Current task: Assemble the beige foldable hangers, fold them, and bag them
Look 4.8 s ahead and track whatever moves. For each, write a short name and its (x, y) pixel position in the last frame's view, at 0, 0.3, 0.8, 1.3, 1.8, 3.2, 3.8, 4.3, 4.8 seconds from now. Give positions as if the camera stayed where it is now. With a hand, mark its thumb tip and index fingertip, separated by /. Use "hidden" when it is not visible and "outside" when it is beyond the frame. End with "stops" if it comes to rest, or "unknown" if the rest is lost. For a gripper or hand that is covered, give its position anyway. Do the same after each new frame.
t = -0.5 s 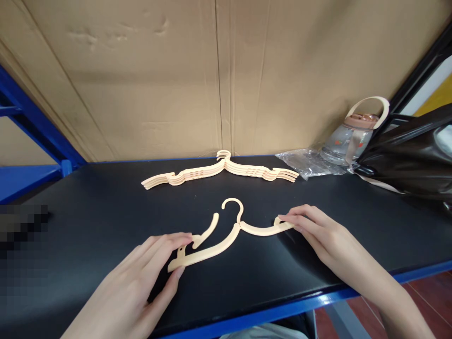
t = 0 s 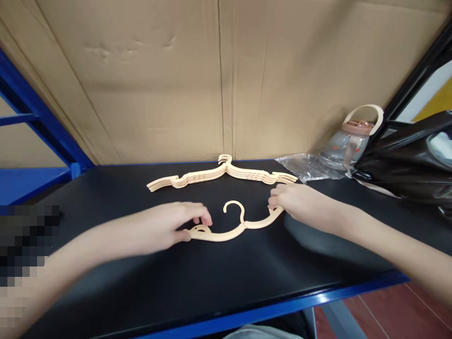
beige foldable hanger: (242, 225) (241, 220) (242, 224) (250, 229) (205, 188) (149, 212) stops
left hand: (193, 232)/(209, 231) (216, 208)/(222, 206) (222, 212)/(232, 198) (232, 233)/(238, 207) (216, 206)/(220, 188) (190, 202)/(184, 199) (203, 203)/(194, 207) (195, 184)/(201, 169) (186, 185)/(196, 176)

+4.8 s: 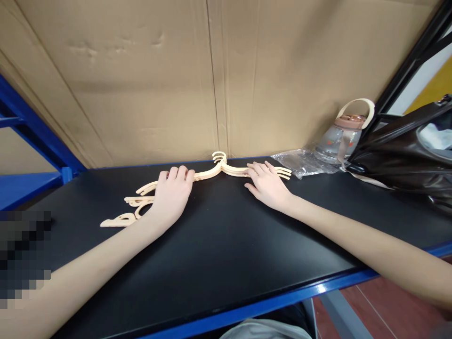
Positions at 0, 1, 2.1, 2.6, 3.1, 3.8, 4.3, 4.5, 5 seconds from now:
beige foldable hanger: (223, 164) (236, 197) (230, 209) (226, 216) (226, 219) (224, 222) (218, 222) stops
left hand: (181, 184)/(191, 175) (204, 205)/(200, 214) (220, 217)/(226, 215) (231, 219)/(220, 214) (224, 221)/(227, 224) (222, 225)/(225, 228) (222, 229)/(227, 223) (224, 228)/(236, 213) (230, 225)/(236, 224)
right hand: (248, 183)/(245, 175) (240, 200)/(237, 196) (235, 210)/(245, 206) (237, 217)/(244, 214) (234, 222)/(246, 206) (235, 223)/(247, 209) (239, 238)/(251, 227) (237, 239)/(251, 227) (234, 236)/(244, 222)

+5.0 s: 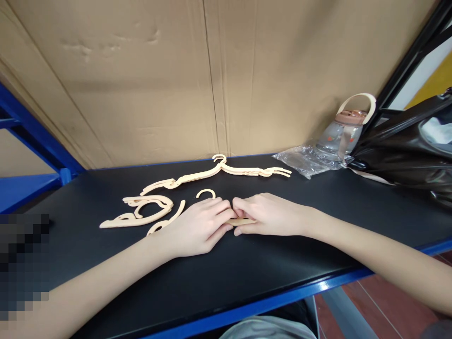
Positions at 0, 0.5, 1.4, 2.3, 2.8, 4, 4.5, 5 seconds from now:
beige foldable hanger: (219, 219) (239, 218) (250, 206) (249, 209) (248, 208) (253, 223) (248, 221) (247, 221)
left hand: (230, 224)/(236, 223) (230, 225)/(243, 219) (220, 209)/(216, 200) (221, 208)/(213, 197) (228, 212)/(228, 209) (224, 222)/(231, 224) (230, 234)/(234, 239) (230, 234)/(234, 237)
right hand: (234, 235)/(244, 221) (274, 226)/(278, 220) (248, 210)/(256, 207) (247, 214)/(258, 209) (246, 213)/(254, 208) (235, 216)/(240, 206) (243, 205)/(253, 202) (243, 205)/(255, 204)

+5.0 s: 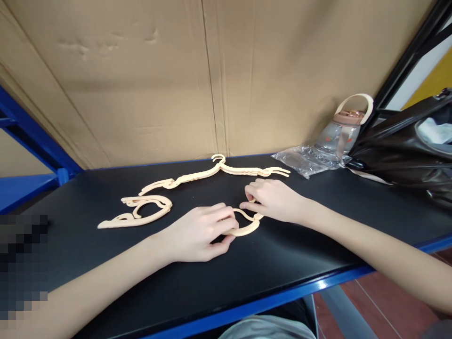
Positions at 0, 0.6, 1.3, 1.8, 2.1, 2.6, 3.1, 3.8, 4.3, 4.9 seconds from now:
beige foldable hanger: (246, 221) (244, 220) (240, 214) (234, 217) (236, 219) (191, 212) (170, 212) (146, 210) (158, 212) hidden
left hand: (229, 234)/(233, 237) (228, 232)/(231, 236) (230, 228)/(237, 231) (236, 232)/(241, 204) (236, 235)/(241, 209) (183, 225)/(202, 200) (162, 223)/(182, 199) (137, 219)/(162, 199) (155, 222)/(175, 198) unknown
right hand: (242, 205)/(254, 204) (244, 206)/(254, 203) (246, 203)/(245, 205) (239, 204)/(229, 190) (239, 208)/(229, 192) (241, 207)/(231, 191) (239, 209)/(231, 195) (240, 211)/(231, 198) (240, 212)/(231, 200) (241, 213)/(232, 203)

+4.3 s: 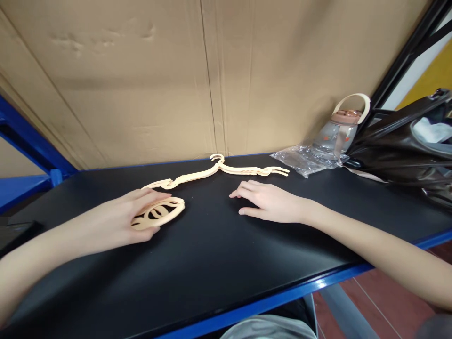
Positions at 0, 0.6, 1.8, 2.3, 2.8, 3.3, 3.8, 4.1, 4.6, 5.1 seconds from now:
beige foldable hanger: (145, 218) hidden (209, 205) (204, 204) (169, 208) (161, 210) (151, 213) stops
beige foldable hanger: (157, 213) hidden (210, 201) (204, 201) (170, 204) (161, 206) (152, 209) stops
beige foldable hanger: hidden hidden hidden hidden (220, 166) (220, 166) (220, 166) (220, 165) (218, 157) (215, 156)
right hand: (241, 212)/(231, 200) (241, 213)/(232, 202) (230, 229)/(220, 188) (229, 232)/(217, 191) (250, 175)/(243, 164) (253, 174)/(246, 170) (254, 170)/(249, 166) (254, 171)/(251, 171) (255, 166)/(254, 169) (252, 170)/(253, 171)

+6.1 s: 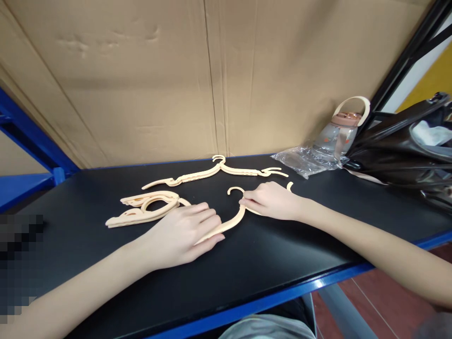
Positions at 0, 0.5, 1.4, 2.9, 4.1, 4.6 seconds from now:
beige foldable hanger: (242, 207) (245, 207) (240, 208) (227, 212) stops
left hand: (220, 234)/(213, 236) (215, 222)/(217, 208) (210, 224)/(216, 228) (214, 229)/(226, 216) (214, 229)/(224, 216) (209, 227)/(225, 217)
right hand: (242, 202)/(253, 210) (245, 202)/(262, 214) (244, 204)/(255, 214) (251, 200)/(259, 197) (248, 204)/(249, 201) (243, 219)/(247, 221)

